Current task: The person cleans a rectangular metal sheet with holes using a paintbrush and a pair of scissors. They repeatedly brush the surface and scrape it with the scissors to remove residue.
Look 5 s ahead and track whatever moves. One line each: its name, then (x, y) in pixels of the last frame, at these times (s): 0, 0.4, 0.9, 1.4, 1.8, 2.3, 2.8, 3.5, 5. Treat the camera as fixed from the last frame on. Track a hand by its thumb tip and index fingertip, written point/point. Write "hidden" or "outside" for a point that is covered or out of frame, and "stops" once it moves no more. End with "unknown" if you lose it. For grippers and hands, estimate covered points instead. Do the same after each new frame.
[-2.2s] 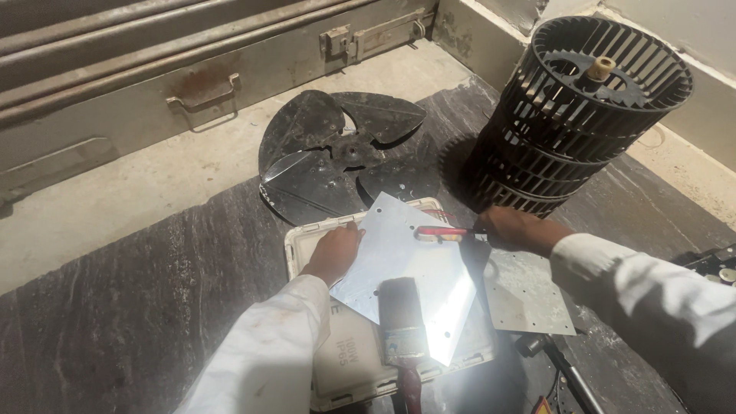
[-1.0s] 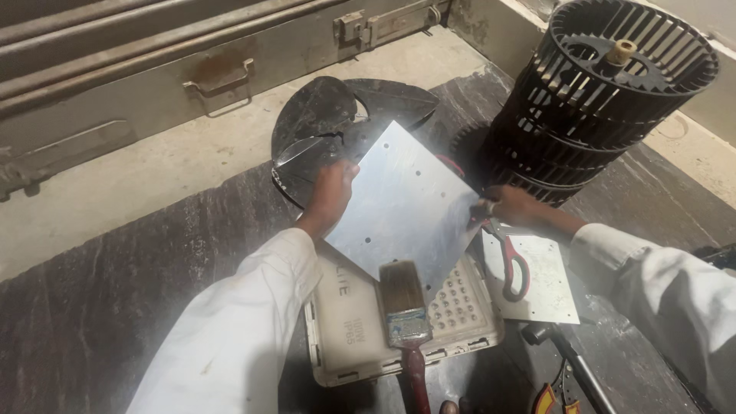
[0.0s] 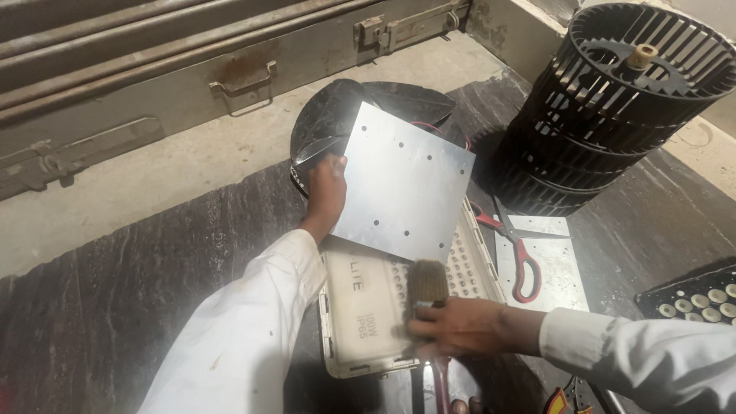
shiny rectangular metal sheet with holes: (404, 186) (395, 188) (389, 197) (391, 194) (414, 197) (436, 239) (439, 240) (429, 249) (429, 251)
paintbrush with dark red handle: (430, 328) (473, 200) (430, 269) (448, 216) (437, 206) (447, 225) (486, 184) (490, 211) (479, 201)
left hand: (344, 156)/(347, 163) (337, 161)/(339, 167) (329, 171)/(332, 175) (334, 166)/(336, 172) (354, 169)/(357, 172) (374, 226)/(374, 236) (377, 222)/(377, 224) stops
right hand: (452, 342)/(406, 348) (451, 211)/(453, 193) (423, 273)/(407, 257) (433, 230)/(416, 208) (435, 215)/(420, 191) (439, 233)/(428, 216) (469, 176)/(466, 172) (481, 215)/(473, 201) (464, 201)/(458, 195)

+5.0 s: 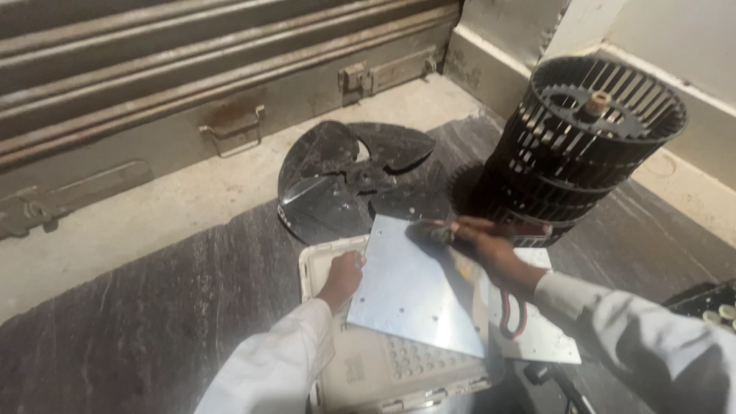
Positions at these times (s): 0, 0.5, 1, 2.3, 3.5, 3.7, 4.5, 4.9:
paintbrush with dark red handle: (465, 232) (455, 241) (453, 245) (456, 233) (466, 227) (439, 316) (480, 263) (452, 272)
right hand: (449, 233)/(443, 226) (442, 249)/(433, 237) (448, 248)/(441, 241) (451, 250)/(447, 238) (454, 238)/(448, 235) (453, 290)/(443, 289) (481, 267)/(474, 267) (459, 263)/(451, 258)

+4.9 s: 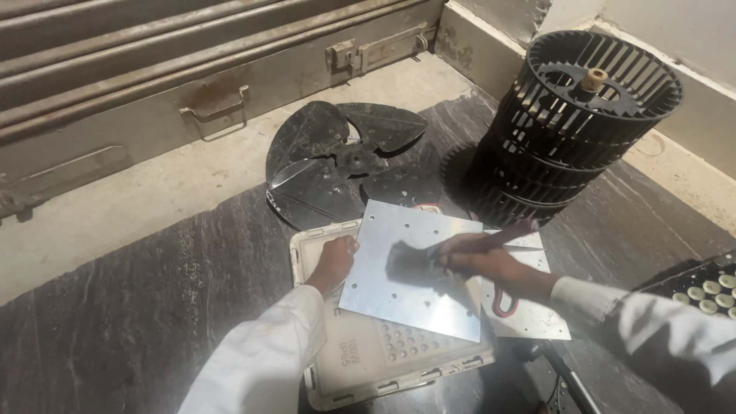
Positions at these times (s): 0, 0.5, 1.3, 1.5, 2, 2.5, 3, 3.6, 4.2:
paintbrush with dark red handle: (445, 255) (463, 229) (447, 228) (425, 284) (444, 298) (463, 297) (481, 290) (508, 240) (513, 220)
right hand: (452, 246)/(443, 242) (454, 231)/(449, 229) (442, 226)/(430, 227) (442, 262)/(425, 256) (450, 296)/(441, 289) (472, 292)/(462, 296) (491, 282)/(477, 286) (512, 237)/(501, 240) (508, 223)/(497, 212)

